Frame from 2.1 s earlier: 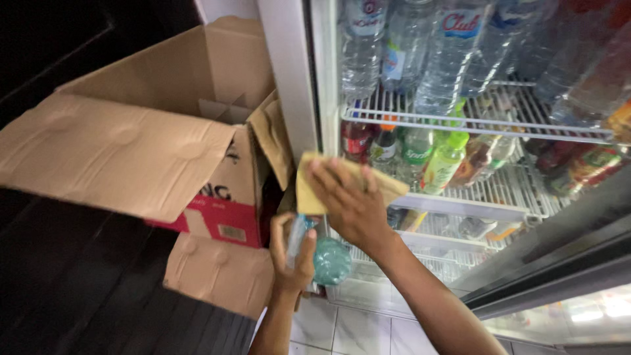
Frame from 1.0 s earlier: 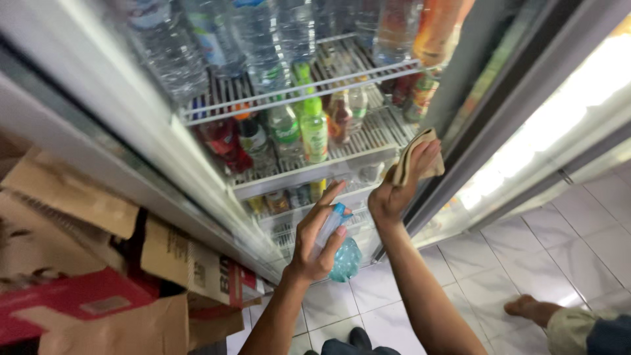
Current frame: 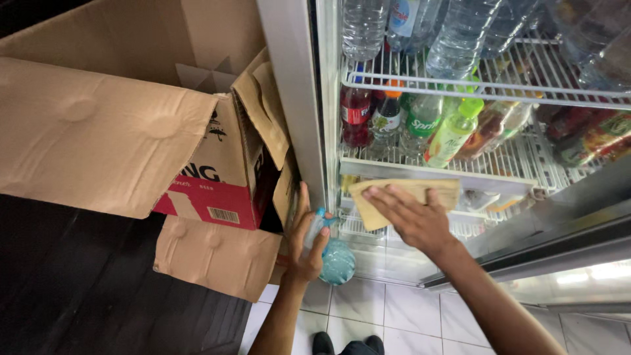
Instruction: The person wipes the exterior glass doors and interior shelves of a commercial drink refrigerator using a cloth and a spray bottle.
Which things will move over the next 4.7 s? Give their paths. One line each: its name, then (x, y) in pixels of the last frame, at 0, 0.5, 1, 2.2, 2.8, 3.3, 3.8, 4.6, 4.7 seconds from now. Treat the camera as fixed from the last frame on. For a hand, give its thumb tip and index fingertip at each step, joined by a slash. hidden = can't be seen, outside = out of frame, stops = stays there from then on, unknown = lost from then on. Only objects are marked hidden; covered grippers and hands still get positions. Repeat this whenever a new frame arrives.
yellow cleaning cloth: (402, 199) (384, 189) (574, 213) (529, 224) (525, 241) (492, 226) (541, 205) (392, 216) (400, 216)
teal spray bottle: (329, 252) (346, 259) (441, 271) (430, 271) (424, 270) (423, 267) (421, 259) (340, 254) (337, 254)
left hand: (325, 227)/(328, 219) (345, 237)/(347, 224) (456, 247)/(461, 239) (446, 245)/(447, 240) (435, 246)/(439, 243) (429, 241)/(433, 238) (425, 238)/(431, 230) (326, 231)/(333, 218) (323, 228)/(325, 208)
right hand: (398, 204)/(365, 190) (380, 208)/(348, 191) (539, 222)/(533, 206) (522, 216)/(542, 219) (513, 236)/(523, 235) (469, 234)/(483, 221) (502, 212)/(556, 203) (397, 230)/(377, 210) (410, 229)/(392, 208)

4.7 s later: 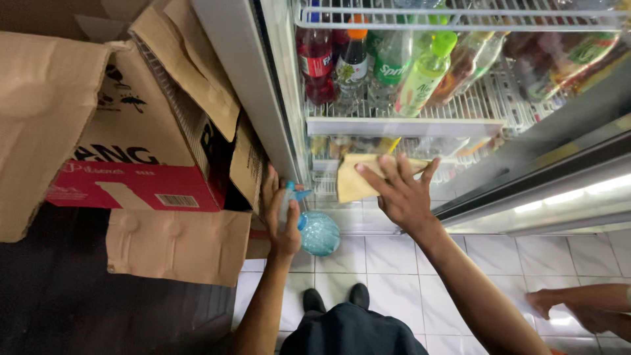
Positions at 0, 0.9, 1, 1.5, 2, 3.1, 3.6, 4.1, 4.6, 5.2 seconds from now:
yellow cleaning cloth: (373, 175) (418, 173) (469, 175) (412, 186) (469, 184) (345, 185) (390, 189) (472, 194) (321, 195) (451, 207)
teal spray bottle: (311, 225) (371, 238) (383, 239) (388, 238) (394, 242) (323, 240) (362, 253) (401, 246) (321, 252) (387, 262)
left hand: (292, 200)/(292, 178) (370, 219)/(374, 208) (385, 220)/(388, 210) (391, 218)/(391, 211) (396, 221)/(394, 214) (319, 220)/(318, 209) (365, 224)/(365, 216) (407, 227)/(406, 216) (313, 235)/(313, 225) (393, 243)/(394, 234)
right hand: (383, 187)/(364, 168) (421, 188)/(405, 176) (463, 188)/(451, 178) (412, 202)/(410, 181) (448, 192)/(470, 177) (352, 198)/(330, 183) (396, 207)/(376, 190) (452, 210)/(470, 191) (326, 209)/(315, 191) (446, 222)/(441, 201)

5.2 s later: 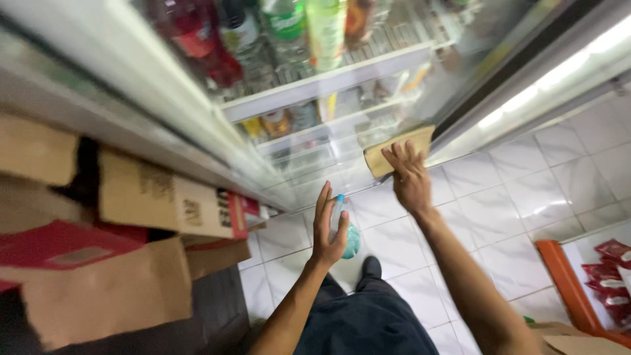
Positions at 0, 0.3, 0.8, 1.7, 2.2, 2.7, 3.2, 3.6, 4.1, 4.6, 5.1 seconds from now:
yellow cleaning cloth: (398, 152) (401, 165) (445, 162) (378, 145) (411, 152) (315, 182) (302, 183) (285, 191) (347, 174) (407, 157) (303, 187)
teal spray bottle: (345, 232) (371, 231) (382, 212) (371, 200) (364, 217) (315, 238) (300, 234) (303, 238) (344, 223) (366, 216) (314, 233)
left hand: (346, 211)/(346, 201) (373, 200)/(375, 198) (387, 185)/(385, 191) (373, 191)/(371, 175) (366, 207)/(363, 191) (310, 234)/(305, 218) (291, 228)/(289, 214) (295, 231)/(292, 217) (346, 216)/(342, 201) (366, 212)/(365, 194) (309, 229)/(306, 214)
right hand: (398, 169)/(386, 150) (408, 167)/(400, 166) (454, 163)/(450, 157) (362, 164)/(357, 158) (392, 151)/(399, 143) (302, 191)/(294, 192) (303, 199)/(283, 202) (287, 192)/(268, 196) (351, 175)/(338, 174) (395, 159)/(415, 149) (299, 195)/(293, 185)

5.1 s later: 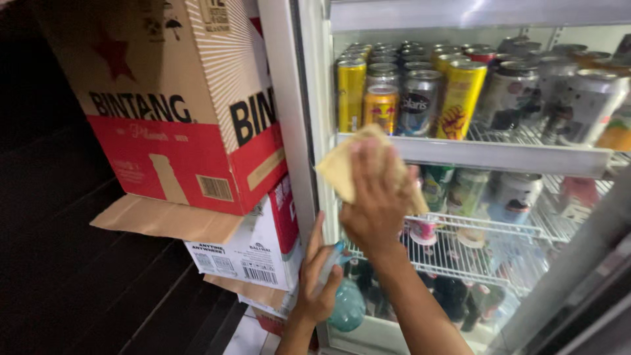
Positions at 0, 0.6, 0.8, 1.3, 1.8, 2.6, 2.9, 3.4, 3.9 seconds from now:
yellow cleaning cloth: (367, 170) (378, 192) (333, 186) (470, 215) (559, 247) (339, 233) (399, 250) (564, 274) (429, 258)
teal spray bottle: (340, 292) (324, 293) (328, 294) (411, 318) (410, 323) (337, 301) (384, 315) (463, 337) (384, 322)
left hand: (336, 264)/(345, 254) (329, 259)/(333, 254) (330, 263)/(331, 249) (422, 297)/(421, 284) (420, 299)/(423, 291) (326, 289)/(330, 273) (379, 301)/(384, 286) (463, 324)/(466, 306) (378, 304)/(384, 287)
right hand: (353, 193)/(354, 147) (365, 210)/(361, 169) (334, 209)/(315, 171) (452, 234)/(462, 198) (524, 261)/(579, 231) (340, 242)/(315, 221) (395, 256)/(375, 236) (548, 282)/(573, 259) (416, 274)/(424, 244)

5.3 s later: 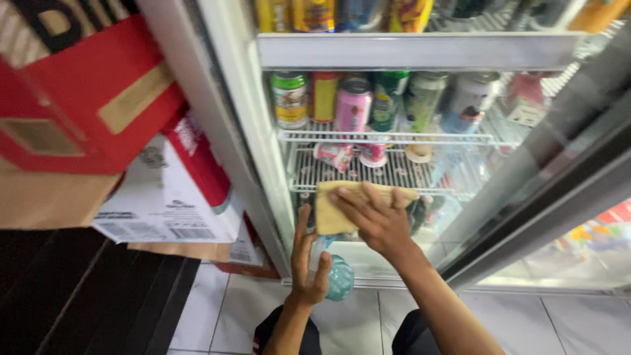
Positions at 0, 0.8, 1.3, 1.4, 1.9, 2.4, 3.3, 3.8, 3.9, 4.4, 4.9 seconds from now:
yellow cleaning cloth: (357, 205) (526, 228) (417, 199) (381, 193) (281, 208) (300, 189) (463, 224) (356, 216) (330, 214) (307, 235) (399, 241)
teal spray bottle: (330, 269) (429, 276) (362, 259) (334, 254) (279, 264) (273, 270) (374, 278) (322, 283) (306, 282) (301, 285) (372, 291)
left hand: (325, 252)/(328, 229) (447, 245)/(442, 239) (351, 240)/(353, 225) (320, 240)/(321, 222) (264, 250)/(259, 231) (246, 256)/(254, 231) (378, 265)/(376, 251) (312, 265)/(314, 249) (291, 267)/(289, 242) (288, 270)/(288, 251) (374, 271)/(373, 259)
right hand: (358, 212)/(337, 194) (509, 234)/(514, 219) (398, 208)/(431, 185) (365, 210)/(388, 180) (288, 218)/(260, 198) (303, 204)/(277, 180) (451, 231)/(470, 213) (343, 231)/(362, 207) (318, 232)/(321, 204) (318, 239)/(286, 230) (400, 251)/(388, 230)

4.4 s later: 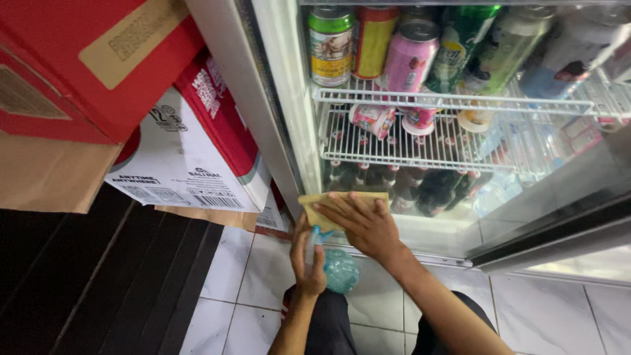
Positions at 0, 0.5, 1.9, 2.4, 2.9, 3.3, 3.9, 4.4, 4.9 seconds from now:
yellow cleaning cloth: (340, 209) (443, 221) (354, 208) (324, 207) (377, 223) (506, 234) (394, 220) (370, 228) (484, 243)
teal spray bottle: (332, 263) (412, 278) (339, 264) (311, 263) (359, 276) (423, 291) (356, 275) (350, 278) (408, 283)
left hand: (319, 246)/(319, 226) (417, 257)/(414, 242) (333, 248)/(332, 229) (297, 242)/(298, 226) (362, 252)/(359, 239) (434, 270)/(430, 258) (353, 256)/(350, 243) (347, 256)/(340, 241) (419, 266)/(414, 254)
right hand: (352, 213)/(318, 203) (442, 232)/(432, 209) (357, 221)/(348, 201) (325, 217)/(303, 204) (377, 234)/(359, 218) (501, 254)/(499, 226) (383, 237)/(383, 210) (371, 246)/(354, 227) (469, 258)/(490, 238)

